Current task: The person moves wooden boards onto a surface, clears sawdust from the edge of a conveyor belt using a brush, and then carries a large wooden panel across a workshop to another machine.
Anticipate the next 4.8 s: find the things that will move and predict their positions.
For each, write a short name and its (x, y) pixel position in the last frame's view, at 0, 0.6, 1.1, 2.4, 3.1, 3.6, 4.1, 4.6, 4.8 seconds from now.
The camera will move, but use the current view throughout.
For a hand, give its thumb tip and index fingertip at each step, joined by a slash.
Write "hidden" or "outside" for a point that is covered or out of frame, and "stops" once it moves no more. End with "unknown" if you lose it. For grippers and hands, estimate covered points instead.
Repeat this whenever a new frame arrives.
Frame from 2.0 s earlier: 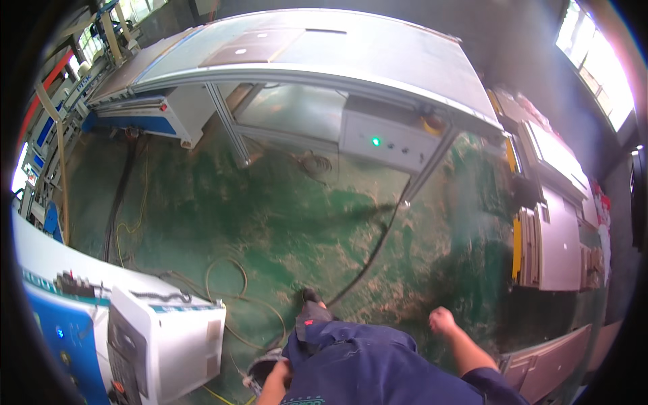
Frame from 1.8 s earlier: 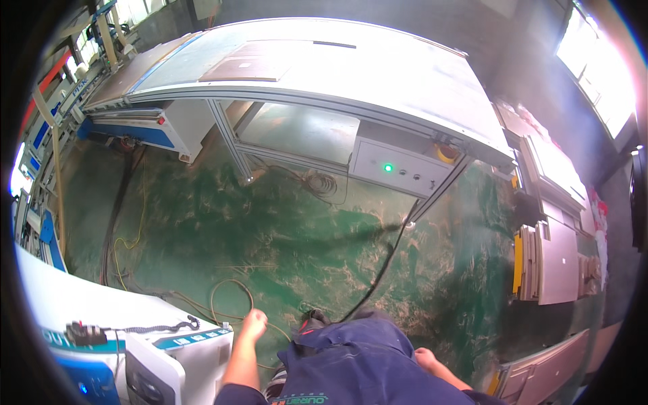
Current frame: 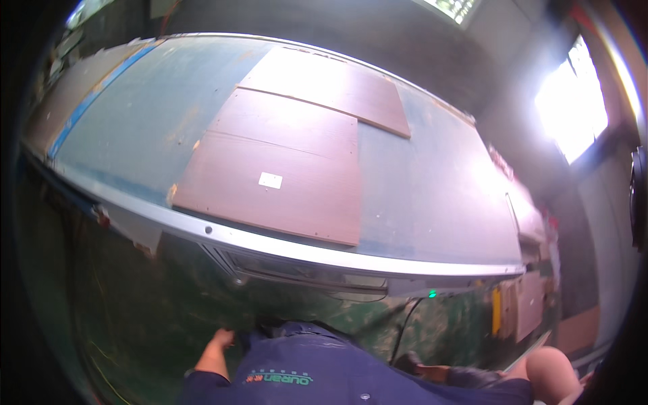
small brown wooden board with white label: (290, 120) (290, 120) (290, 120) (293, 106) (289, 120) (297, 155) (271, 164) (279, 161) (286, 165)
left hand: (234, 332)/(236, 334) (242, 330)/(241, 327) (189, 229)/(198, 226) (214, 115)/(204, 114) (189, 137)/(180, 137) (192, 161)/(180, 155) (161, 154)/(150, 158) (154, 139)/(159, 140) (170, 139)/(169, 142)
right hand: outside (573, 295)/(577, 277) (369, 220)/(374, 208) (350, 151)/(359, 148) (369, 190)/(376, 182) (363, 219)/(376, 213) (325, 206)/(345, 205) (320, 193)/(333, 196) (323, 189)/(332, 196)

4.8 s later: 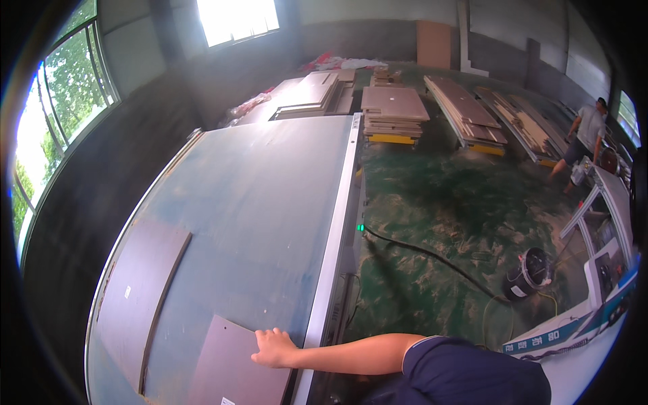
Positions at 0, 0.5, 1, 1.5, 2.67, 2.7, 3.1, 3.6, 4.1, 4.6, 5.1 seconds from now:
small brown wooden board with white label: (236, 383) (229, 365) (243, 343) (402, 191) (477, 141) (476, 136) (466, 99) (454, 81) (439, 69) (429, 60) (418, 55)
left hand: outside outside outside (252, 210)/(242, 219) (447, 141)/(436, 144) (445, 137)/(434, 140) (437, 108)/(430, 112) (432, 89)/(426, 93) (419, 78)/(415, 81) (413, 69)/(409, 72) (403, 64)/(400, 67)
right hand: (258, 354)/(265, 341) (241, 350)/(252, 342) (279, 318)/(289, 300) (457, 219)/(457, 211) (512, 183)/(515, 187) (511, 176)/(513, 180) (499, 124)/(500, 127) (485, 100)/(486, 103) (464, 84)/(465, 86) (452, 70)/(454, 72) (436, 61)/(436, 63)

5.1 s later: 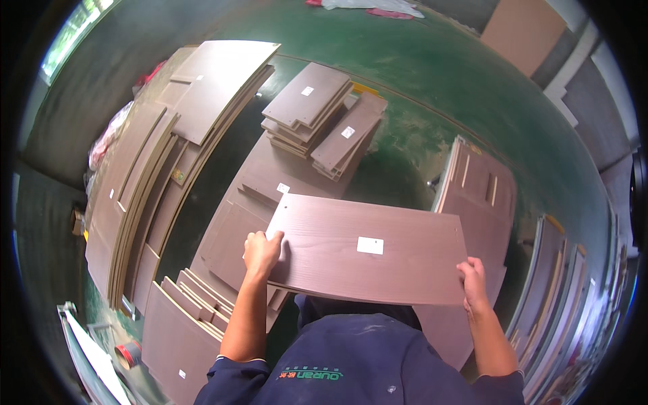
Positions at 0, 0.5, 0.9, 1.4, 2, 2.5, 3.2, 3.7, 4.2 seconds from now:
small brown wooden board with white label: (369, 248) (342, 102) (313, 77) (303, 75) stops
left hand: (280, 233)/(265, 239) (272, 157)/(263, 171) (268, 136)/(261, 153) (274, 133)/(267, 151) (279, 136)/(271, 155) (415, 216)/(420, 224) (391, 321)/(393, 311) (406, 305)/(403, 288) (387, 397)/(385, 386)
right hand: (462, 265)/(463, 259) (419, 102)/(419, 100) (364, 64)/(364, 64) (343, 65)/(341, 62) (350, 68)/(346, 59) (424, 132)/(416, 133) (319, 241)/(313, 242) (284, 379)/(289, 373) unknown

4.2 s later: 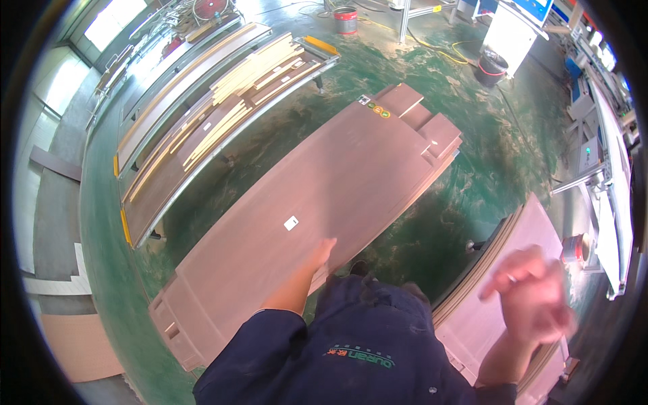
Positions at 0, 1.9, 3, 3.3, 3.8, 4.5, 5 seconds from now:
left hand: (335, 240)/(334, 246) (381, 245)/(381, 254) (411, 171)/(404, 178) (448, 150)/(443, 156) (483, 113)/(477, 116) (527, 131)/(523, 130) (576, 197)/(572, 198)

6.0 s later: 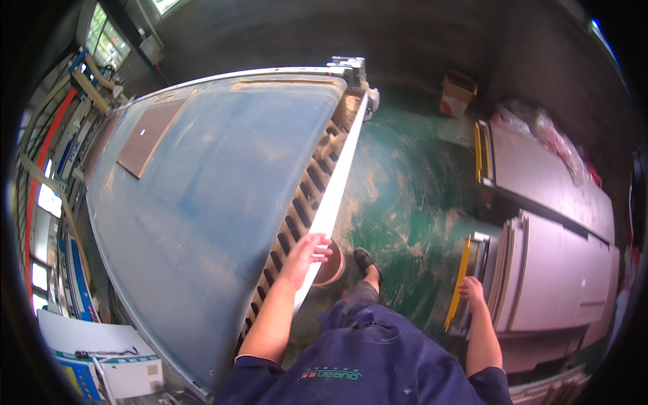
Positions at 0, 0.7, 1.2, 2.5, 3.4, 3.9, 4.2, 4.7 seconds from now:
flat metal scraper: hidden hidden hidden hidden hidden (262, 327) (261, 295) (235, 152)
left hand: (315, 238)/(324, 236) (261, 83)/(257, 87) (247, 88)/(237, 91) (451, 233)/(451, 232) (450, 247)/(450, 244) (424, 278)/(423, 276) (424, 278)/(424, 276) (409, 280)/(410, 279)
right hand: (463, 281)/(461, 282) (439, 201)/(439, 205) (433, 110)/(433, 113) (266, 84)/(260, 87) (281, 299)/(277, 307) (269, 301)/(259, 316) (254, 284)/(248, 287) (248, 135)/(240, 139)

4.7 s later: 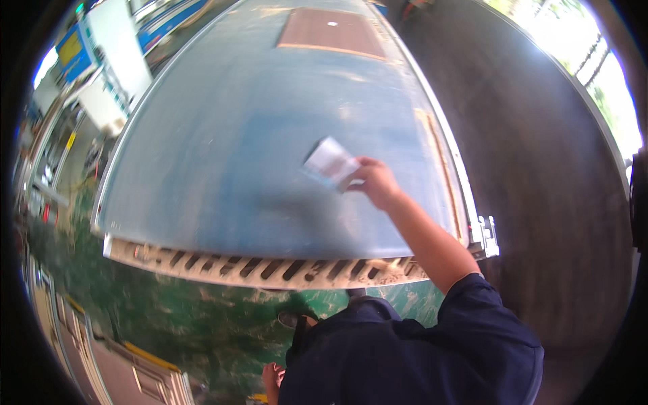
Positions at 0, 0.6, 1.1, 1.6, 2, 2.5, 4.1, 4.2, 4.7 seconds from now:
flat metal scraper: (333, 165) (440, 107) (426, 115) (443, 171) (453, 225) (454, 269) (377, 273) (371, 270) (357, 280)
left hand: (274, 362)/(276, 362) (316, 362)/(314, 362) (324, 378)/(322, 378) (318, 361)/(315, 362) (311, 367)/(305, 362) outside/(376, 397) (321, 393)/(315, 390) (320, 393)/(315, 390) (323, 393)/(321, 391)
right hand: (358, 174)/(351, 165) (451, 120)/(447, 113) (442, 123)/(434, 120) (460, 177)/(453, 174) (472, 231)/(467, 226) (471, 266)/(466, 262) (400, 271)/(392, 267) (395, 271)/(388, 265) (407, 325)/(406, 318)

